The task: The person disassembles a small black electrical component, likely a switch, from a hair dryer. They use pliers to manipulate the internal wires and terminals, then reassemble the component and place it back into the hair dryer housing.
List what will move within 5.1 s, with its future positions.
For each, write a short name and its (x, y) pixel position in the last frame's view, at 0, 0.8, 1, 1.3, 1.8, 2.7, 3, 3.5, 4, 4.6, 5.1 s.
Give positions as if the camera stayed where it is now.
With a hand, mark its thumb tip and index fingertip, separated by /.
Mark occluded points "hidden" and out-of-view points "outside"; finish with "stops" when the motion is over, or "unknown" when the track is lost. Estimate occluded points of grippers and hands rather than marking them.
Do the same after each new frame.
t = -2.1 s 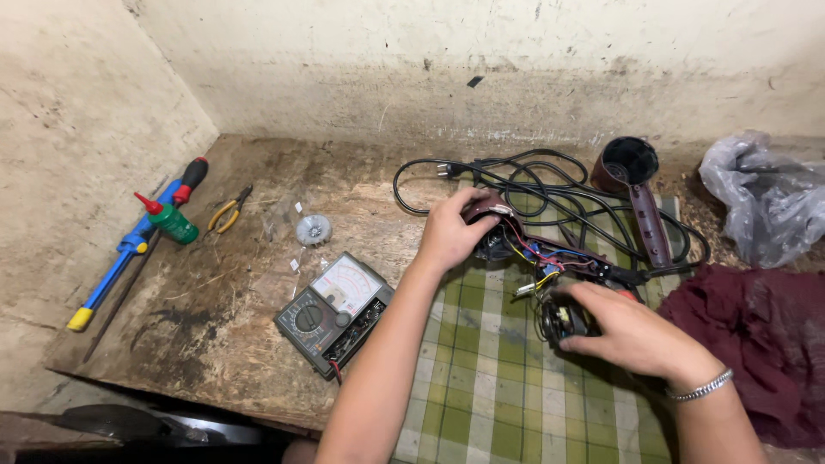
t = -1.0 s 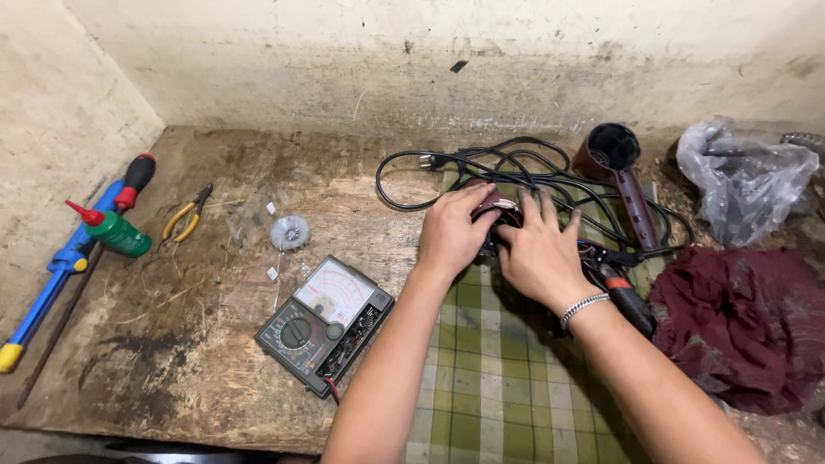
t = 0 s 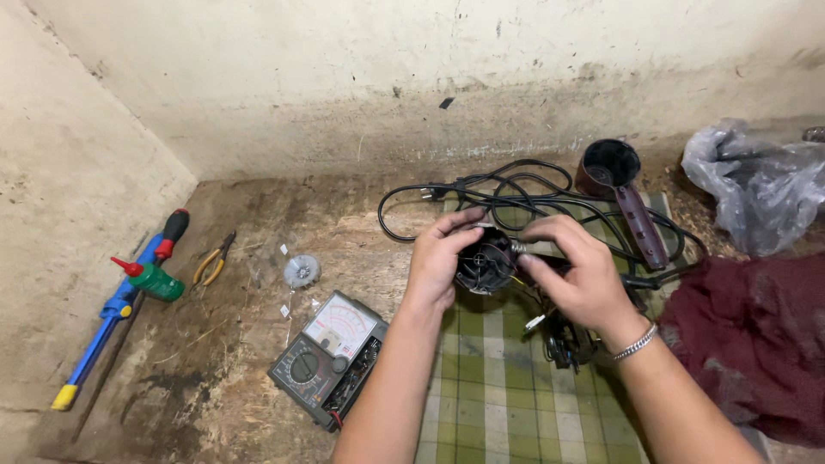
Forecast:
maroon hair dryer body with exposed wires and cord: (492, 264) (487, 273) (484, 273) (481, 273) (475, 274) (494, 263) (489, 259) (492, 260) (484, 264) (483, 271) (478, 276)
small electric motor with yellow tape: (567, 343) (567, 343) (567, 343) (567, 343) (567, 343) (567, 343) (563, 339) (628, 212) (523, 208) (485, 227) (477, 235)
small metal spring: (520, 246) hidden hidden hidden hidden (476, 263) (471, 261) (475, 263) (469, 265) (470, 264) hidden
left hand: (486, 233)/(480, 209) (481, 231)/(487, 219) (475, 230)/(483, 222) (475, 227)/(484, 224) (470, 237)/(483, 228) (461, 236)/(474, 222) (456, 239)/(466, 235) (459, 239)/(474, 234) (459, 235)/(472, 222) (454, 228)/(470, 217) (451, 230)/(473, 216)
right hand: (522, 259)/(522, 240) (497, 265)/(497, 257) (496, 270)/(497, 261) (499, 271)/(492, 261) (488, 272)/(488, 262) (565, 375)/(560, 322) (559, 364)/(561, 320) (670, 198)/(647, 195) (521, 235)/(512, 185) (461, 223)/(494, 209) (455, 238)/(485, 225)

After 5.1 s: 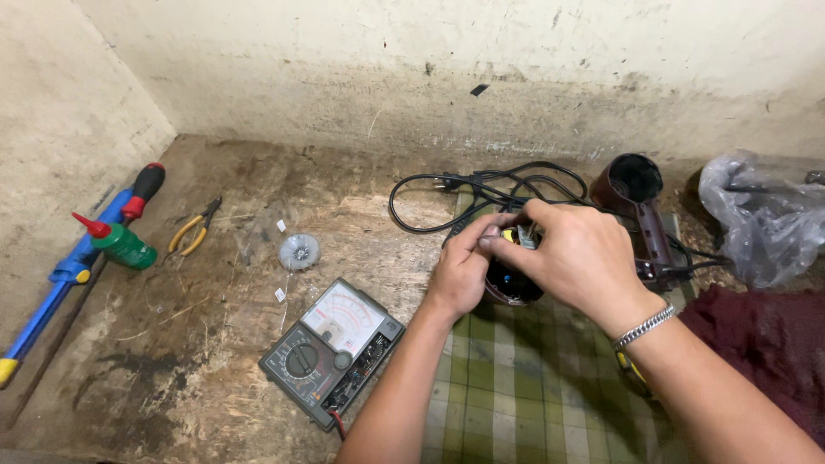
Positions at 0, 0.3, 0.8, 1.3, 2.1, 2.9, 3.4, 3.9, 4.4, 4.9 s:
maroon hair dryer body with exposed wires and cord: (513, 284) (517, 284) (515, 287) (517, 287) (514, 285) (506, 278) (500, 276) (507, 278) (541, 260) (536, 271)
small electric motor with yellow tape: (521, 240) (521, 249) (532, 247) (543, 246) (534, 239) (516, 239) (512, 238) (514, 243) (524, 244) (540, 250)
left hand: (490, 231)/(514, 218) (496, 231)/(516, 224) (496, 228)/(518, 210) (499, 229)/(518, 213) (490, 226)/(510, 214) (481, 218)/(501, 206) (481, 218)/(501, 207) (497, 232)/(511, 207) (533, 264)/(513, 223) (526, 274)/(519, 233)
right hand: (498, 241)/(528, 230) (514, 251)/(511, 232) (533, 264)/(523, 224) (524, 268)/(529, 228) (522, 254)/(532, 229) (511, 257)/(515, 224) (501, 257)/(512, 228) (501, 262)/(509, 229) (549, 294)/(550, 220) (533, 303)/(545, 256)

